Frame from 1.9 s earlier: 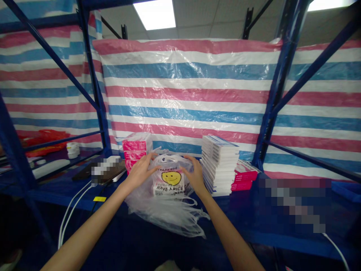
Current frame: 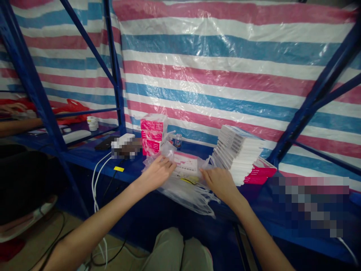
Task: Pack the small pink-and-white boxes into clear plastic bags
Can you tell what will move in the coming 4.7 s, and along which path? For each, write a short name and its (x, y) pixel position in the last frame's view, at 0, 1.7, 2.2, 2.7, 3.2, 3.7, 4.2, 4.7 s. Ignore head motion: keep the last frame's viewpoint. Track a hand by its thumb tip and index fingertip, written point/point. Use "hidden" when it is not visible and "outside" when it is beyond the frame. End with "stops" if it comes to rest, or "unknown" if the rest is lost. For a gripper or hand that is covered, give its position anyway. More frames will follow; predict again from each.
left hand: (169, 168)/(174, 166) (170, 156)/(175, 153) (173, 148)/(176, 149) unknown
right hand: (201, 170)/(205, 178) (199, 161)/(193, 152) (196, 158)/(192, 154) (196, 161)/(193, 154) (196, 159)/(193, 152) (195, 160)/(193, 152) (195, 160)/(193, 155) (198, 168)/(195, 154)

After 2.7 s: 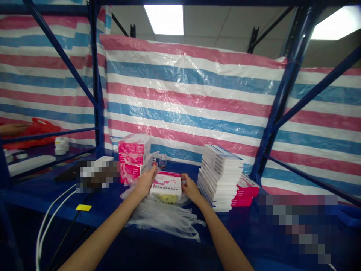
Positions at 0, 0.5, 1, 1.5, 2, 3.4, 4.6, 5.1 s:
clear smiley-face plastic bag: (166, 198) (166, 198) (166, 198) (166, 198) (166, 198) hidden (158, 192) (169, 174)
small pink-and-white box: (167, 184) (167, 184) (168, 185) (169, 185) (169, 186) (166, 178) hidden (251, 182)
right hand: (183, 185)/(179, 176) (183, 183)/(179, 174) (181, 184)/(179, 174) (181, 184)/(179, 177) (184, 193)/(180, 177) (167, 190)/(169, 167) unknown

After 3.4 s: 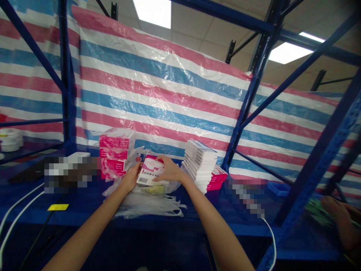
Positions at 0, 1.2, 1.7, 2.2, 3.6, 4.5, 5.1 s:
clear smiley-face plastic bag: hidden (145, 185) (158, 166) (164, 170) (157, 153) (141, 188) (148, 194)
small pink-and-white box: (152, 171) hidden (221, 167) stops

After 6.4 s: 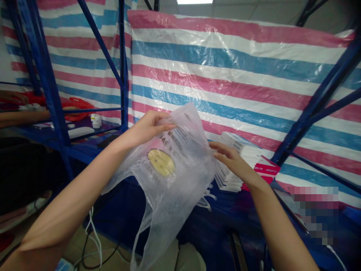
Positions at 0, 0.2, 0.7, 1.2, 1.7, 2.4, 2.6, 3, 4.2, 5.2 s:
clear smiley-face plastic bag: (169, 166) (164, 167) (164, 179) (176, 188) (174, 167) (168, 172) (167, 175) (167, 175) (168, 169) (164, 180)
left hand: (177, 128)/(178, 129) (168, 129)/(169, 130) (165, 140)/(169, 137) (172, 165)/(175, 157) (162, 139)/(159, 142) (156, 148)/(160, 143) (165, 143)/(162, 147) (158, 135)/(156, 144) (151, 128)/(150, 130) (162, 131)/(161, 133)
right hand: (211, 153)/(204, 143) (210, 154)/(204, 150) (206, 148)/(205, 147) (199, 156)/(198, 152) (206, 181)/(207, 157) (219, 180)/(216, 178) (216, 183)/(212, 182) (213, 189)/(212, 192) (218, 187)/(221, 173) (192, 193)/(191, 193)

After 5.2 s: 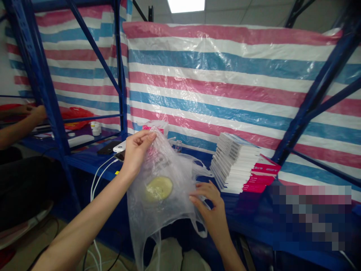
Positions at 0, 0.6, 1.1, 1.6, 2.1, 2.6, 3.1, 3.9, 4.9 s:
clear smiley-face plastic bag: (161, 185) (155, 177) (185, 108) (199, 158) (180, 172) (180, 174) (181, 177) (175, 176) (175, 174)
left hand: (158, 136)/(157, 137) (146, 121)/(144, 123) (151, 32)/(155, 40) (163, 115)/(166, 116) (143, 177)/(153, 182) (154, 174)/(156, 166) (157, 174)/(156, 163) (180, 202)/(188, 187) (179, 194)/(188, 186)
right hand: (190, 197)/(190, 197) (206, 197)/(201, 200) (198, 176)/(222, 150) (213, 146)/(206, 144) (207, 162)/(191, 152) (200, 153)/(188, 143) (178, 157)/(178, 159) (176, 155)/(177, 160) (171, 158)/(172, 158)

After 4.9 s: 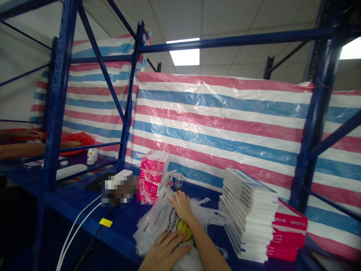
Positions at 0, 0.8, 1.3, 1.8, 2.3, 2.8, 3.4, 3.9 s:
clear smiley-face plastic bag: (175, 224) (177, 231) (182, 233) stops
clear plastic bag: (156, 160) (156, 160) (156, 160) (156, 159) (157, 159) (155, 156) (181, 174) (190, 207)
small pink-and-white box: (153, 163) (153, 163) (153, 163) (153, 163) (153, 163) (154, 164) (178, 182) (187, 215)
right hand: (171, 198)/(172, 197) (175, 198)/(172, 196) (180, 190)/(175, 188) (178, 193)/(174, 193) (178, 194)/(174, 195) (178, 195)/(175, 195) (201, 168)/(193, 165) (196, 193)/(194, 194)

